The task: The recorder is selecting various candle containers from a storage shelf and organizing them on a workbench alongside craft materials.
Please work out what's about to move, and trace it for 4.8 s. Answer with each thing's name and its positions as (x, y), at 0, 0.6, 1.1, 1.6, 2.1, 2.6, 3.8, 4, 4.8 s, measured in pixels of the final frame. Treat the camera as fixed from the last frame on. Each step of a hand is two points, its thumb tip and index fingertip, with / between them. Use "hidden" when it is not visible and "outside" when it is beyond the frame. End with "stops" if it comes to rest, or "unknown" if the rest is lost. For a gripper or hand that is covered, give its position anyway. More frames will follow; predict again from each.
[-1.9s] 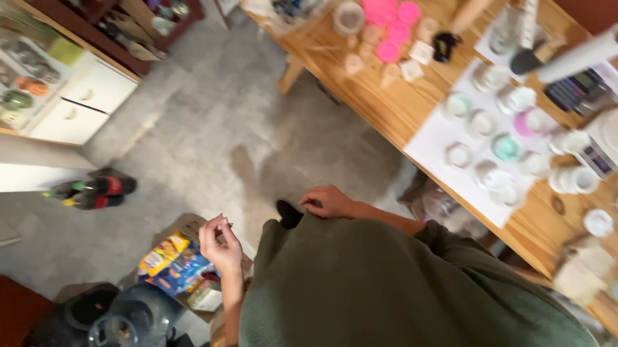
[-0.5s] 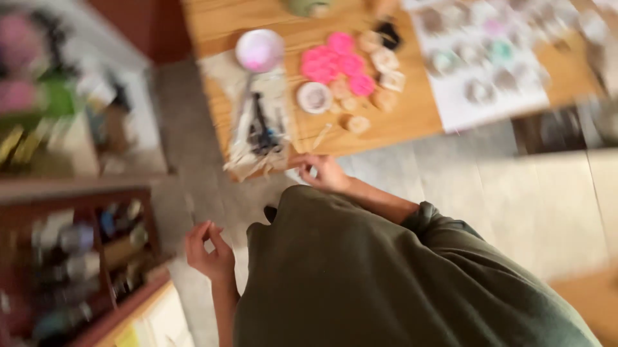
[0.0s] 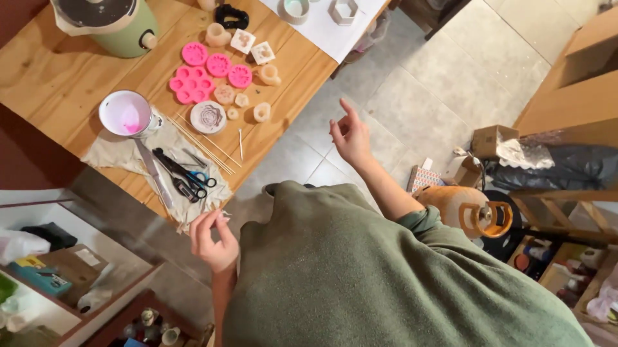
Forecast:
clear tub with pink label: hidden hidden hidden hidden outside outside outside outside (21, 294)
left hand: (216, 213)/(217, 211) (188, 256)/(188, 255) (190, 323)/(190, 324) outside outside outside outside outside outside/(16, 300)
right hand: (333, 124)/(341, 100) (275, 161)/(272, 160) (241, 183)/(235, 186) (191, 249)/(188, 251) (76, 302)/(53, 306) outside outside outside outside

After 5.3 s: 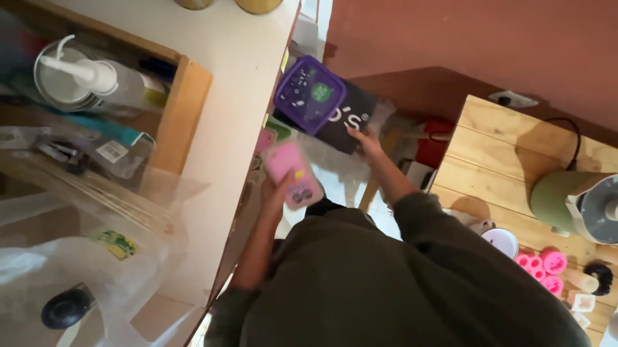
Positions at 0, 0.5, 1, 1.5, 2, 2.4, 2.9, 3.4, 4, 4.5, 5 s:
clear tub with pink label: (293, 174) (325, 130) (289, 105) (258, 101) (292, 125) (322, 195) (321, 298) outside outside outside outside
black mio's box lid: (340, 114) (367, 143) (371, 136) (372, 146) (379, 156) (417, 218) outside outside outside outside outside
black cardboard box base: (338, 119) (365, 148) (367, 141) (367, 151) (372, 159) (409, 218) outside outside outside outside outside
purple-lidded container: (310, 94) (342, 116) (300, 81) (264, 83) (306, 86) (306, 86) (306, 86) hidden hidden hidden hidden
left hand: (296, 172)/(287, 166) (328, 131)/(321, 135) (292, 106)/(288, 109) (255, 97)/(242, 103) (303, 126)/(295, 134) (335, 204)/(324, 192) (331, 310)/(326, 299) outside outside outside outside
right hand: (348, 129)/(357, 126) (365, 161)/(377, 156) (380, 166)/(387, 168) (379, 178)/(383, 180) (380, 195)/(376, 198) (409, 274)/(402, 266) outside outside outside outside outside

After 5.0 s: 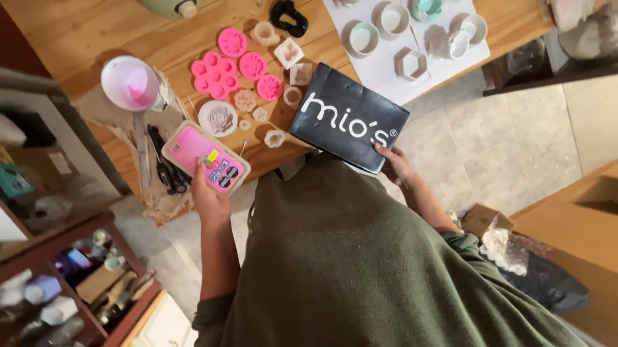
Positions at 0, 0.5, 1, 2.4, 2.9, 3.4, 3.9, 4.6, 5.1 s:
clear tub with pink label: (206, 159) (203, 156) (195, 174) (190, 189) stops
black mio's box lid: (350, 117) (347, 102) (321, 96) stops
black cardboard box base: (348, 121) (345, 108) (318, 101) stops
round pink flower mold: (232, 42) (232, 42) (249, 32) outside stops
tiny ring-shaped mold: (244, 124) (244, 124) (244, 124) (244, 124) (244, 124) (244, 124) (244, 124) (244, 124) (210, 122)
left hand: (197, 155)/(203, 153) (193, 156)/(202, 154) (186, 180)/(194, 175) (181, 193)/(188, 193) stops
right hand: (374, 140)/(375, 141) (379, 122)/(382, 123) (244, 55)/(230, 45) (232, 86)/(236, 81) (261, 42)/(264, 41) (232, 52)/(234, 50) (236, 44)/(238, 48) (253, 110)/(251, 97) (213, 121)/(209, 116)

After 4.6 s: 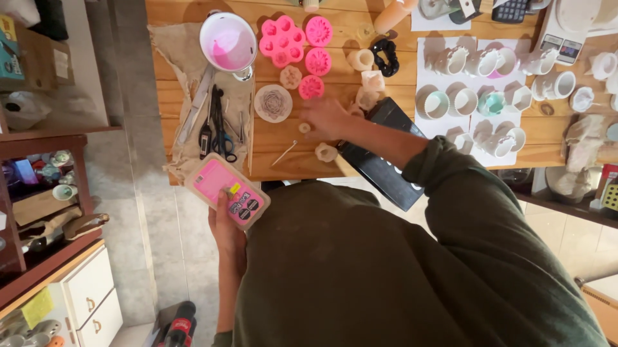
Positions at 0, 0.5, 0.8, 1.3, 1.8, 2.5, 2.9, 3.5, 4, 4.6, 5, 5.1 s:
clear tub with pink label: (227, 190) (229, 189) (229, 189) (231, 189) (229, 187) (227, 191) (226, 193) (228, 194) (230, 193) (226, 202) (229, 184) (235, 170)
small translucent mold: (322, 128) (322, 128) (320, 124) (305, 99) stops
tiny ring-shaped mold: (304, 127) (273, 133) (279, 128) stops
angular translucent mold: (326, 151) (326, 151) (326, 151) (326, 150) (288, 126) (298, 119) stops
beige cup-shaped mold: (361, 60) (361, 60) (361, 60) (361, 60) (361, 60) (343, 20) (343, 28) stops
square white mold: (373, 81) (373, 81) (373, 81) (373, 81) (373, 81) (373, 81) (356, 68) (358, 42) stops
square white mold: (368, 98) (368, 98) (368, 98) (368, 98) (368, 98) (368, 98) (368, 98) (366, 99) (356, 60) stops
tall beige tapered mold: (354, 117) (354, 117) (354, 117) (354, 117) (354, 117) (354, 117) (354, 117) (354, 117) (356, 117) (259, 4) outside outside
left hand: (220, 192)/(221, 191) (220, 191)/(221, 189) (221, 192)/(222, 191) (223, 189)/(223, 188) (221, 189)/(222, 188) (221, 196)/(224, 189) (217, 198)/(222, 191) (221, 198)/(225, 191) (222, 194)/(224, 194) (218, 207)/(223, 199) (220, 189)/(227, 182) (227, 176)/(232, 171)
right hand: (307, 131)/(310, 119) (277, 133)/(276, 128) (315, 121)/(325, 119) (320, 147)/(323, 139) (294, 134)/(294, 111) (336, 29)/(357, 15) (347, 75)/(368, 52) (365, 90)/(369, 88) (351, 116)/(358, 111) (267, 12)/outside (301, 53)/(279, 24) (315, 71)/(302, 46)

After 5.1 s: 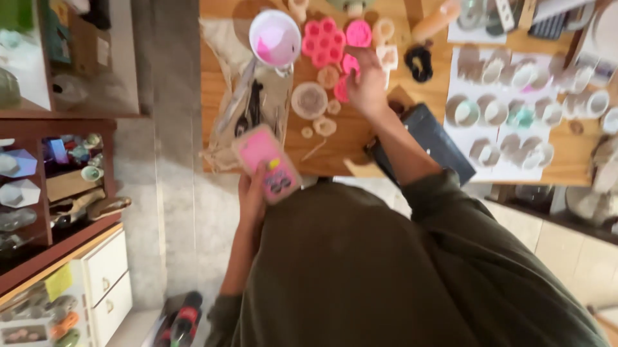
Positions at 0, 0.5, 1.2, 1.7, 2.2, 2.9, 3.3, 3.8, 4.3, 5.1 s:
clear tub with pink label: (267, 164) (289, 124) (305, 120) (317, 124) (320, 124) (275, 148) (263, 146) (275, 144) (310, 137) (317, 141)
black mio's box lid: (423, 151) (423, 151) (492, 166) (484, 164) (463, 149) (438, 135) (438, 135) (438, 135) (422, 146) (415, 140)
black cardboard box base: (418, 155) (418, 155) (487, 167) (481, 166) (459, 152) (435, 143) stops
left hand: (259, 168)/(263, 164) (285, 126)/(275, 121) (307, 119)/(302, 123) (318, 122)/(314, 124) (320, 124)/(315, 124) (263, 150)/(269, 153) (252, 149)/(257, 150) (263, 147)/(268, 148) (310, 136)/(305, 134) (319, 140)/(316, 137)
right hand: (354, 75)/(345, 50) (431, 180)/(439, 170) (453, 194)/(444, 200) (465, 189)/(448, 185) (449, 186)/(453, 193) (381, 94)/(378, 88) (383, 87)/(390, 77) (468, 107)/(479, 103) (441, 182)/(432, 181) (434, 192)/(448, 192)

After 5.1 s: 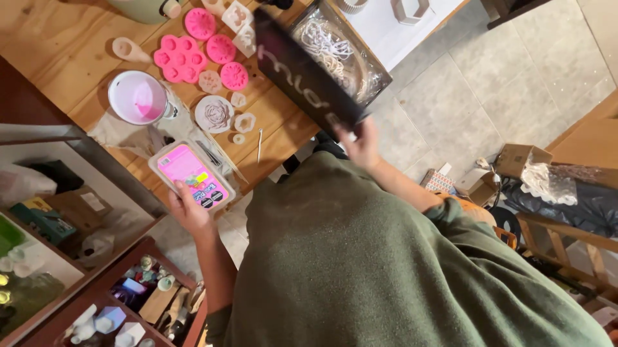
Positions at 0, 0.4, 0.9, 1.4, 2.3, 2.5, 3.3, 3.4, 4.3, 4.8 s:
clear tub with pink label: (192, 177) (159, 207) (172, 207) (290, 136) outside outside outside stops
black mio's box lid: (304, 77) (227, 102) (210, 109) stops
clear plastic bag of wicks: (335, 53) (335, 53) (335, 53) (335, 53) (335, 53) (335, 53) (358, 29) (367, 20) outside outside
left hand: (180, 181)/(183, 178) (151, 214)/(151, 209) (159, 213)/(166, 202) (230, 158)/(240, 155) (340, 78)/(328, 79) (362, 72)/(337, 65) (358, 91)/(354, 92) (352, 82)/(350, 82) (363, 75)/(337, 39) (357, 75)/(340, 41)
right hand: (325, 127)/(337, 115) (245, 154)/(230, 148) (443, 345)/outside (540, 316)/(563, 329) (393, 68)/(381, 41) (393, 56)/(385, 45) (406, 48)/(417, 28) (408, 54)/(410, 36) (369, 28)/(359, 7) (400, 38)/(396, 34)

